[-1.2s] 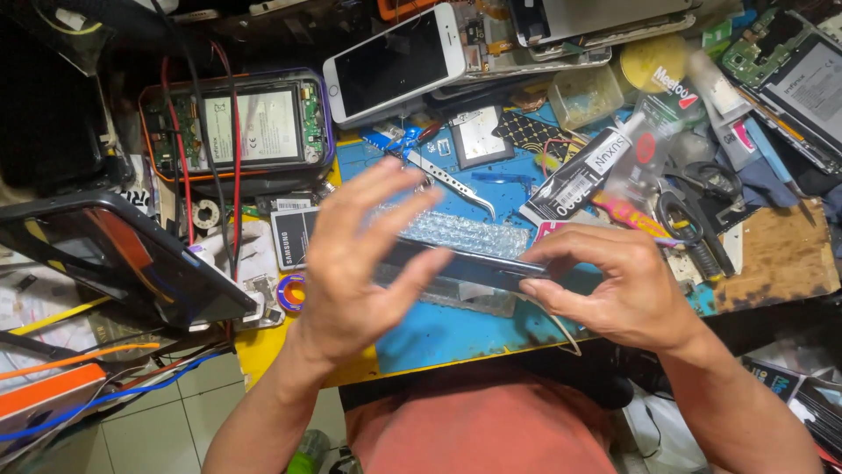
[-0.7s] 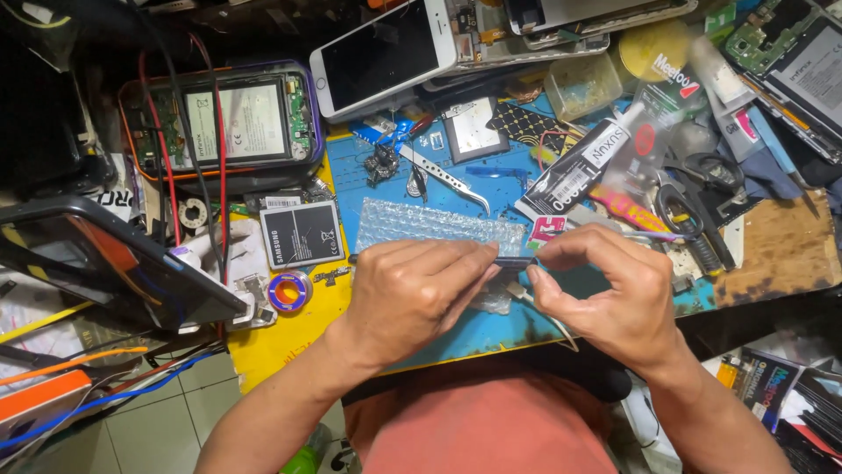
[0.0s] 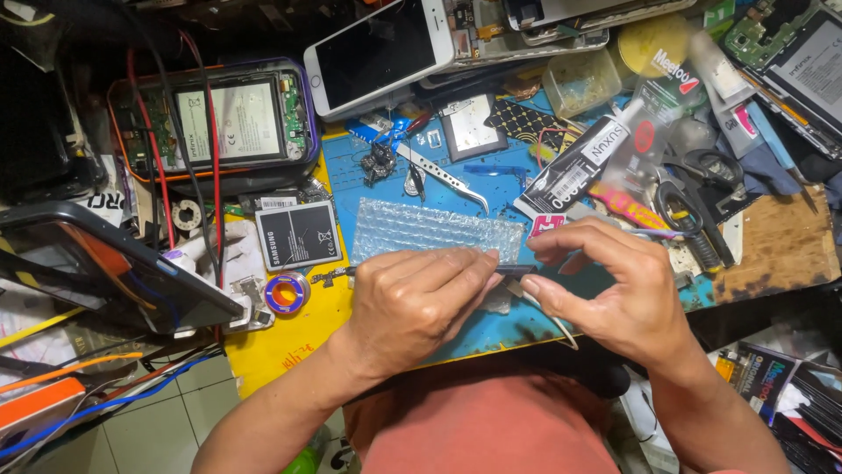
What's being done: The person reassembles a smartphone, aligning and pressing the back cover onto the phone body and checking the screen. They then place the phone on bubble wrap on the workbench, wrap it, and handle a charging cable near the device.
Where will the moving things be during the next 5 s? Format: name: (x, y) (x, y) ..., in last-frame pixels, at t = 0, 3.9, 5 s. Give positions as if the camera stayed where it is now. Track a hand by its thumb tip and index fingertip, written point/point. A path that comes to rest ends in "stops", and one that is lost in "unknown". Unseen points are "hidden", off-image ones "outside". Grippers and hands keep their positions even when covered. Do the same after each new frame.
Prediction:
dark blue smartphone: (445, 270) (445, 228) (457, 231)
left hand: (499, 277)/(495, 261) (450, 263)/(468, 169) (464, 277)/(469, 175)

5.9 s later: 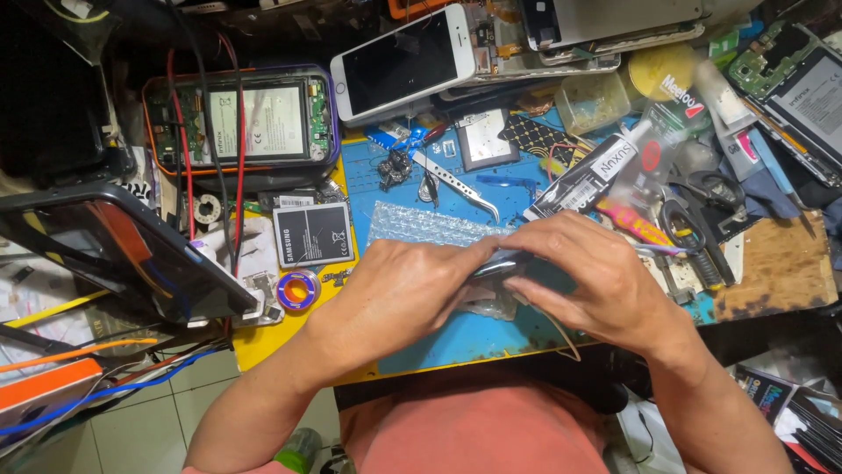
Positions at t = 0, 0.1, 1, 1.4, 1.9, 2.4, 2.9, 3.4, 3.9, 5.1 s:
dark blue smartphone: (476, 270) (477, 266) (479, 244) (479, 245) (481, 241) (480, 240) (478, 245) (477, 245) (476, 247) (470, 241)
left hand: (477, 285)/(495, 243) (480, 283)/(501, 234) (500, 249)/(482, 239) (488, 257)/(489, 241) (487, 248)/(482, 240) (488, 248)/(484, 240) (474, 252)/(480, 241) (474, 252)/(479, 242) (476, 253)/(479, 241) (470, 245)/(483, 217)
right hand: (508, 282)/(504, 244) (505, 282)/(509, 239) (502, 255)/(509, 229) (499, 241)/(511, 246) (501, 244)/(507, 238) (494, 242)/(506, 239) (487, 241)/(491, 241) (489, 239)/(491, 239) (488, 238)/(492, 240) (633, 220)/(639, 201)

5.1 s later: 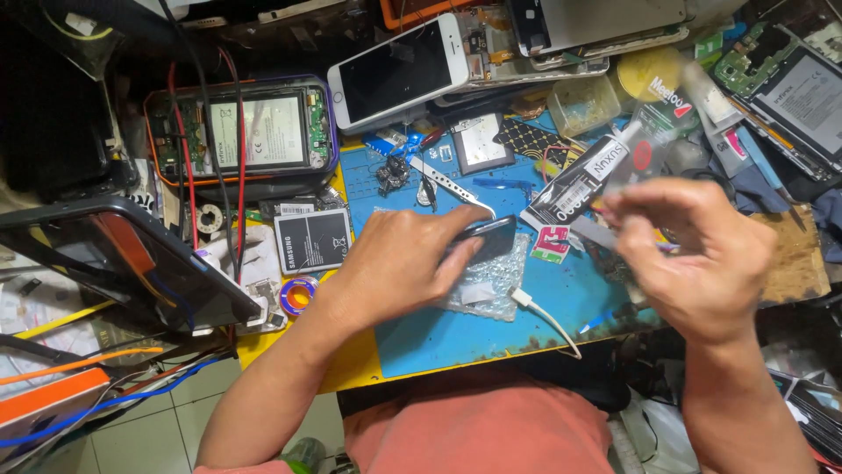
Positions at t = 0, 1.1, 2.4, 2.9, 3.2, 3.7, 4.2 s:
dark blue smartphone: (471, 241) (493, 269) (506, 268) (510, 265) (523, 269) (506, 269) (496, 275)
left hand: (472, 244)/(483, 217) (496, 282)/(477, 283) (484, 296)/(510, 266) (504, 281)/(506, 260) (515, 289)/(517, 269) (494, 288)/(499, 272) (494, 300)/(506, 276)
right hand: (630, 215)/(636, 197) (614, 315)/(615, 298) outside (784, 307)/(782, 309) (766, 330)/(774, 318) (735, 308)/(745, 306) (729, 348)/(757, 329)

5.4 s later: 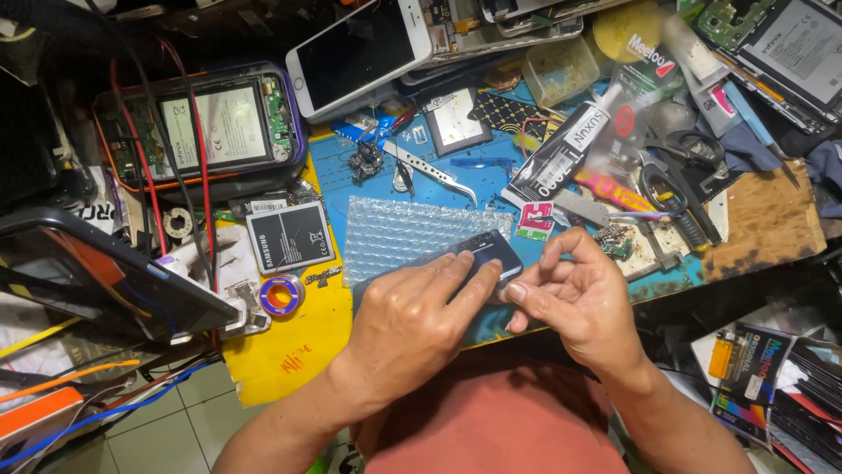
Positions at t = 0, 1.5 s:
dark blue smartphone: (467, 267) (445, 231)
left hand: (478, 290)/(493, 268) (461, 223)/(456, 203)
right hand: (512, 296)/(548, 270) (529, 258)/(524, 239)

